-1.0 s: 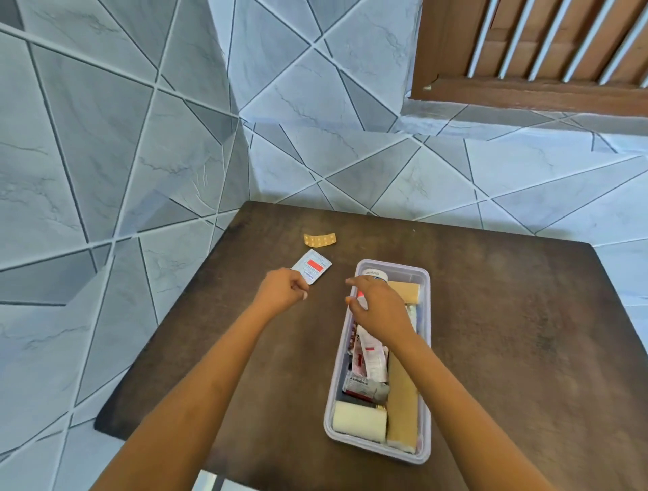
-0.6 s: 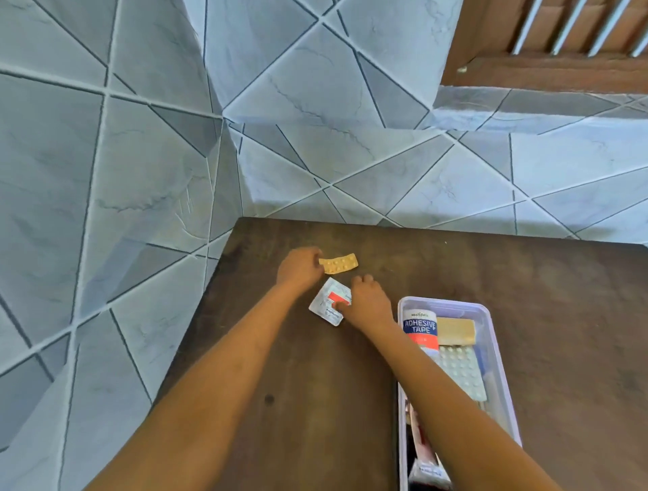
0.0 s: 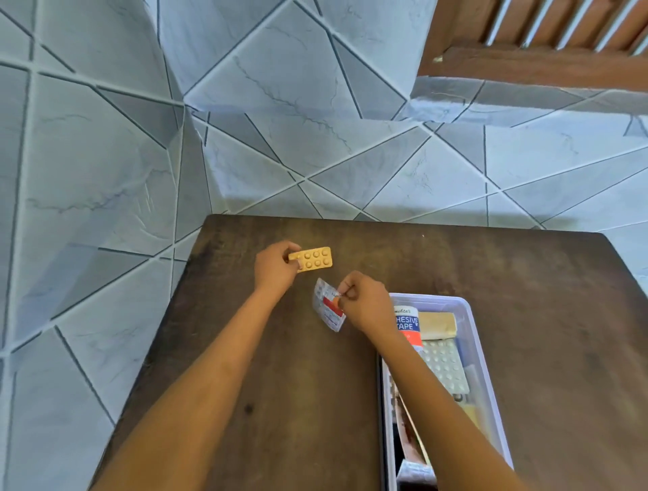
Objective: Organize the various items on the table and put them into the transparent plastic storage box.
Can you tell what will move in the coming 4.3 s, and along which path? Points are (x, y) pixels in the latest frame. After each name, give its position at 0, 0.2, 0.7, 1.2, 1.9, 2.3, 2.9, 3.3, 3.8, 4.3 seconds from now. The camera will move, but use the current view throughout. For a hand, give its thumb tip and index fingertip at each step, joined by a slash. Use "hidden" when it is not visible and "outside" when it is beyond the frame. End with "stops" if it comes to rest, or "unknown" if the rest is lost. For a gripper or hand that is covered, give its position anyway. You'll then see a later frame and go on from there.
yellow pill blister pack: (311, 259) (331, 294) (472, 384) (464, 404) stops
silver pill strip with red label: (328, 305) (409, 352) outside outside outside stops
transparent plastic storage box: (443, 405) (443, 405) (443, 405) (443, 405) (436, 420) (403, 416) (314, 410) (361, 408) (437, 408) (438, 403)
left hand: (295, 262)/(298, 249) (311, 294)/(312, 280) (428, 382)/(438, 370) (379, 412)/(391, 389) (395, 439)/(376, 396) (359, 429)/(354, 417) (265, 432)/(266, 417) (309, 430)/(312, 412) (395, 425)/(398, 422) (401, 422)/(395, 412)
right hand: (342, 296)/(340, 293) (408, 315)/(412, 310) (528, 409)/(533, 406) (449, 437)/(440, 427) (491, 450)/(508, 402) (470, 460)/(464, 409) (364, 453)/(375, 397) (409, 453)/(415, 404) (521, 439)/(543, 414) (577, 452)/(588, 451)

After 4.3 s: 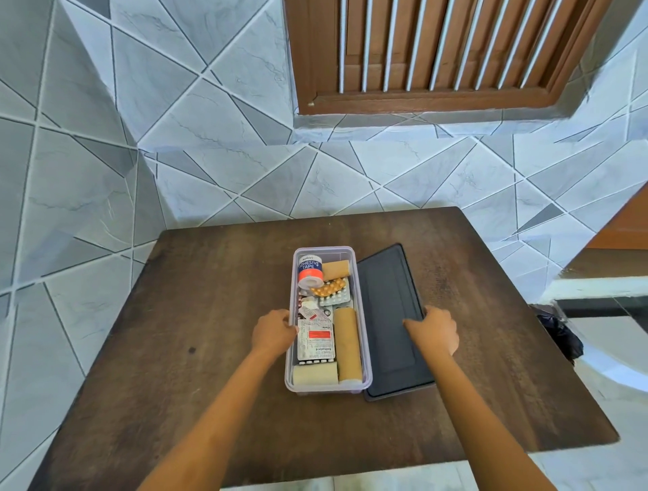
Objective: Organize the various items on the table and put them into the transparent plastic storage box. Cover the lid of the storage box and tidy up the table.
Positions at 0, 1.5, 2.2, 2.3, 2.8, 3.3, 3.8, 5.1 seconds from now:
dark gray box lid: (394, 321) (327, 305) (325, 305) (324, 307) (323, 309) (321, 304) (318, 290) (316, 259)
left hand: (294, 326)/(293, 324) (295, 307)/(289, 299) (297, 315)/(293, 315) (293, 330)/(292, 325) (294, 331)/(293, 331) (301, 377)/(294, 338) (292, 293)/(292, 291) (296, 242)/(294, 255)
right hand: (404, 320)/(415, 321) (358, 316)/(354, 318) (359, 318)/(355, 322) (361, 330)/(357, 331) (360, 329)/(360, 332) (355, 372)/(355, 344) (356, 289)/(354, 293) (352, 241)/(352, 253)

